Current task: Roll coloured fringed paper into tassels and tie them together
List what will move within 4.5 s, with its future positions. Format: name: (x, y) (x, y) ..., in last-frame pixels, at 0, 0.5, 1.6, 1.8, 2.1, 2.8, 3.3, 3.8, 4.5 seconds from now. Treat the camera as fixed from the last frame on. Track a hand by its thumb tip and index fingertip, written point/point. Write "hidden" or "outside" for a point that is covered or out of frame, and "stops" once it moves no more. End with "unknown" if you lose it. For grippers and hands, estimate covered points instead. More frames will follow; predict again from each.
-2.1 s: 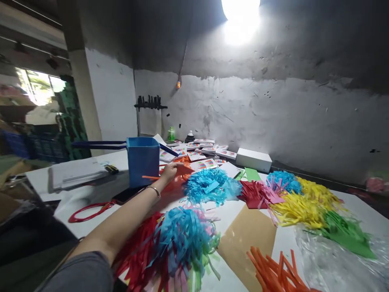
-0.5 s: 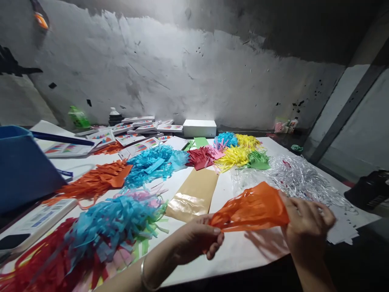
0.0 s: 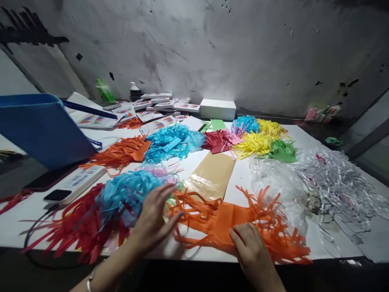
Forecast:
orange fringed paper sheet: (230, 223) (226, 230) (227, 228) (224, 233) (225, 234) (226, 227) stops
left hand: (182, 210)/(180, 190) (212, 248)/(213, 253) (211, 232)/(212, 236) (202, 243)/(206, 238) (208, 214)/(206, 208) (210, 214)/(211, 220) (209, 212)/(209, 218) (219, 225)/(220, 231) (210, 219)/(209, 225)
right hand: (238, 238)/(228, 232) (240, 257)/(231, 250) (242, 232)/(241, 239) (247, 245)/(239, 246) (249, 251)/(239, 247) (242, 218)/(241, 229) (234, 232)/(230, 228) (233, 234)/(225, 227) (242, 224)/(238, 223)

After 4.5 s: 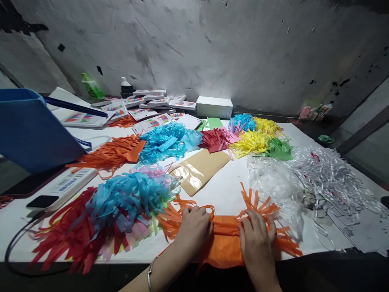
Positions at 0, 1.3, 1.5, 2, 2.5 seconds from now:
orange fringed paper sheet: (226, 227) (220, 230) (221, 232) (224, 235) (226, 235)
left hand: (210, 220)/(209, 225) (209, 224)/(210, 223) (217, 230)/(217, 233) (214, 232)/(215, 236) (221, 229)/(216, 234)
right hand: (241, 224)/(238, 223) (231, 234)/(226, 239) (227, 233)/(225, 237) (240, 239)/(235, 243) (233, 238)/(226, 238)

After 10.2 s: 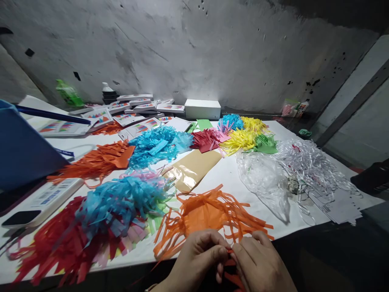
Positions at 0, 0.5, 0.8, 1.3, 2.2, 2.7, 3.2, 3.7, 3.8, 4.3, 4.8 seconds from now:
orange fringed paper sheet: (230, 266) (227, 273) (225, 275) (225, 276) (212, 276) (211, 276) (155, 228) (89, 210) stops
orange fringed paper sheet: (204, 217) (204, 217) (204, 217) (204, 217) (204, 217) (204, 217) (204, 217) (211, 219) (203, 223) (207, 232) (206, 225)
left hand: (229, 246)/(228, 256) (230, 248)/(225, 263) (231, 247)/(225, 261) (232, 249)/(228, 259) (208, 253)/(206, 263) (202, 252)/(203, 260) (115, 195)/(123, 191) (203, 227)/(203, 208) (187, 205)/(187, 194) (199, 250)/(203, 254) (192, 217)/(193, 222)
right hand: (237, 253)/(232, 261) (235, 254)/(230, 264) (237, 254)/(231, 266) (235, 256)/(230, 267) (216, 258)/(211, 259) (217, 260)/(212, 265) unknown

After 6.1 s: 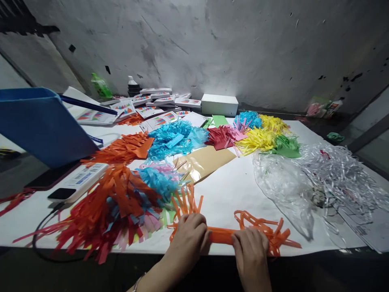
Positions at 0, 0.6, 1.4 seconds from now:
orange fringed paper sheet: (221, 236) (222, 248) (223, 251)
left hand: (207, 228)/(207, 237) (212, 245)/(212, 253) (211, 244)/(213, 253)
right hand: (238, 237)/(233, 240) (238, 254)/(231, 255) (238, 249)/(233, 254)

